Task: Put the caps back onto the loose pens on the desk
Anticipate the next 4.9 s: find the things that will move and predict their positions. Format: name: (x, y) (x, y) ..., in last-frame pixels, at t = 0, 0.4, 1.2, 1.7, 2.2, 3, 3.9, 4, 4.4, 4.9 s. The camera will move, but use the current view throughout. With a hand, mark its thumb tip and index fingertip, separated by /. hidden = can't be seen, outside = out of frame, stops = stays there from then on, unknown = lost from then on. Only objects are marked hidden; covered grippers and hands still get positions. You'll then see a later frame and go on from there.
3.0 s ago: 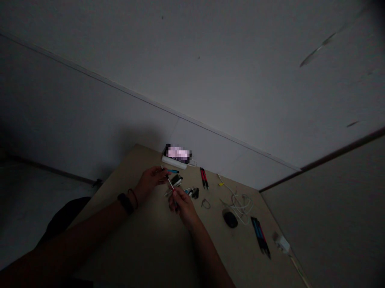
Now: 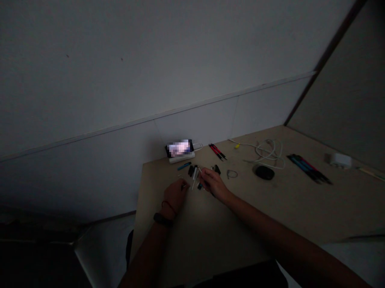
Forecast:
red pen with black grip: (202, 174) (198, 180) (197, 182) (198, 184) (199, 184) (197, 183) (193, 182) stops
left hand: (188, 185)/(187, 186) (190, 180)/(189, 183) (191, 180)/(192, 182) (193, 181)/(194, 181) (193, 182)/(194, 182) (189, 179)/(189, 181) (186, 177)/(184, 180) stops
right hand: (200, 172)/(201, 180) (193, 178)/(195, 186) (190, 184)/(196, 193) (189, 186)/(192, 191) (189, 186)/(194, 192) (191, 181)/(194, 190) (191, 185)/(183, 182) stops

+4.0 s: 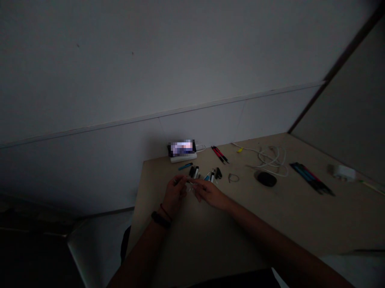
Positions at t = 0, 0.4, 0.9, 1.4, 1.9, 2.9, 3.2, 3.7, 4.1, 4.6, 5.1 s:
right hand: (192, 186)/(185, 183) (191, 187)/(184, 186) (191, 186)/(185, 185) (192, 186)/(186, 186) (192, 186)/(186, 182) (192, 186)/(185, 182) (192, 186)/(185, 184) (192, 186)/(185, 185) (192, 187)/(185, 184) (192, 187)/(185, 184) (193, 185)/(190, 190)

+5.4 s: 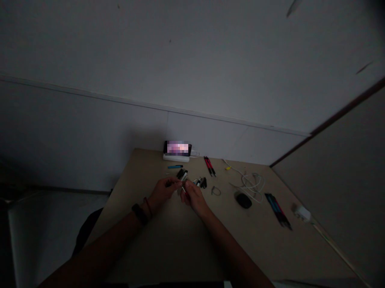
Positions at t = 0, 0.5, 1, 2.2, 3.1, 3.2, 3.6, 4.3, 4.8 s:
left hand: (182, 184)/(180, 186) (182, 183)/(181, 186) (171, 178)/(173, 176) (164, 168)/(174, 173) (181, 181)/(188, 184) (182, 182)/(188, 185) (183, 182)/(189, 185) (182, 181)/(188, 183) (181, 181)/(187, 181)
right hand: (185, 182)/(183, 193) (183, 184)/(181, 191) (184, 183)/(183, 189) (178, 188)/(178, 195) (182, 186)/(180, 199) (182, 185)/(180, 198) (182, 186)/(179, 195) (182, 187)/(179, 195) (178, 188)/(179, 194)

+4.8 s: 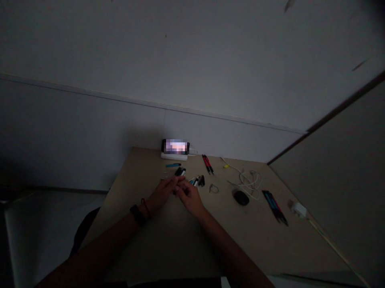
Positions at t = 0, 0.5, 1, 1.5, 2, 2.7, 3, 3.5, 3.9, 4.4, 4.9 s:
left hand: (178, 179)/(184, 179) (180, 182)/(177, 182) (180, 183)/(180, 182) (181, 183)/(179, 184) (181, 183)/(178, 183) (176, 177)/(177, 175) stops
right hand: (175, 187)/(176, 192) (181, 183)/(178, 193) (184, 181)/(180, 190) (186, 180)/(183, 186) (185, 182)/(182, 186) (176, 187)/(180, 184) (178, 185)/(181, 184) (176, 186)/(182, 185) (178, 183)/(177, 190) (177, 183)/(178, 187) (176, 183)/(178, 184)

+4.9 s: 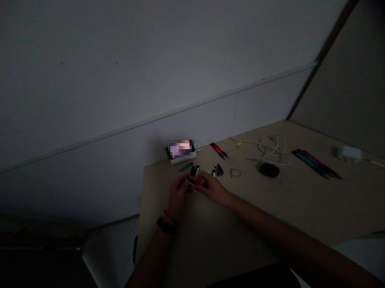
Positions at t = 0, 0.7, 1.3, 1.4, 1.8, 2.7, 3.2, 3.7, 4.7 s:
red pen with black grip: (197, 182) (196, 182) (196, 184) (196, 184) (196, 183) (195, 183) (195, 186) (197, 189) (197, 190)
right hand: (192, 185)/(196, 184) (193, 183)/(195, 186) (194, 183)/(198, 192) (194, 182)/(196, 192) (192, 184)/(193, 189) (192, 185)/(195, 186) (194, 186)/(197, 194) (195, 186)/(198, 195) (193, 187)/(195, 192)

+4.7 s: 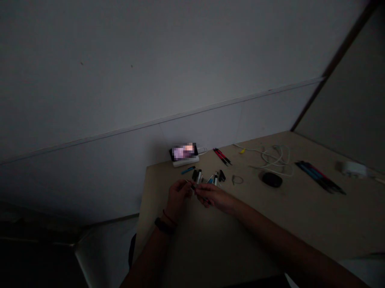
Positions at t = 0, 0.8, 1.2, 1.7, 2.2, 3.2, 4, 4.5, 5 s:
red pen with black grip: (199, 194) (198, 191) (197, 190) (199, 190) (198, 192) (200, 195) (201, 183) (203, 186) (204, 175)
left hand: (191, 183)/(191, 185) (192, 183)/(194, 185) (191, 183)/(192, 185) (191, 183)/(192, 184) (192, 184)/(194, 186) (191, 182)/(192, 183) (188, 183)/(189, 183) (189, 183)/(190, 184) (202, 193)/(202, 195)
right hand: (195, 191)/(196, 196) (195, 191)/(198, 196) (194, 190)/(197, 197) (194, 191)/(197, 197) (195, 192)/(197, 200) (193, 190)/(197, 199) (215, 173)/(206, 184) (220, 173)/(208, 187) (201, 185)/(202, 190)

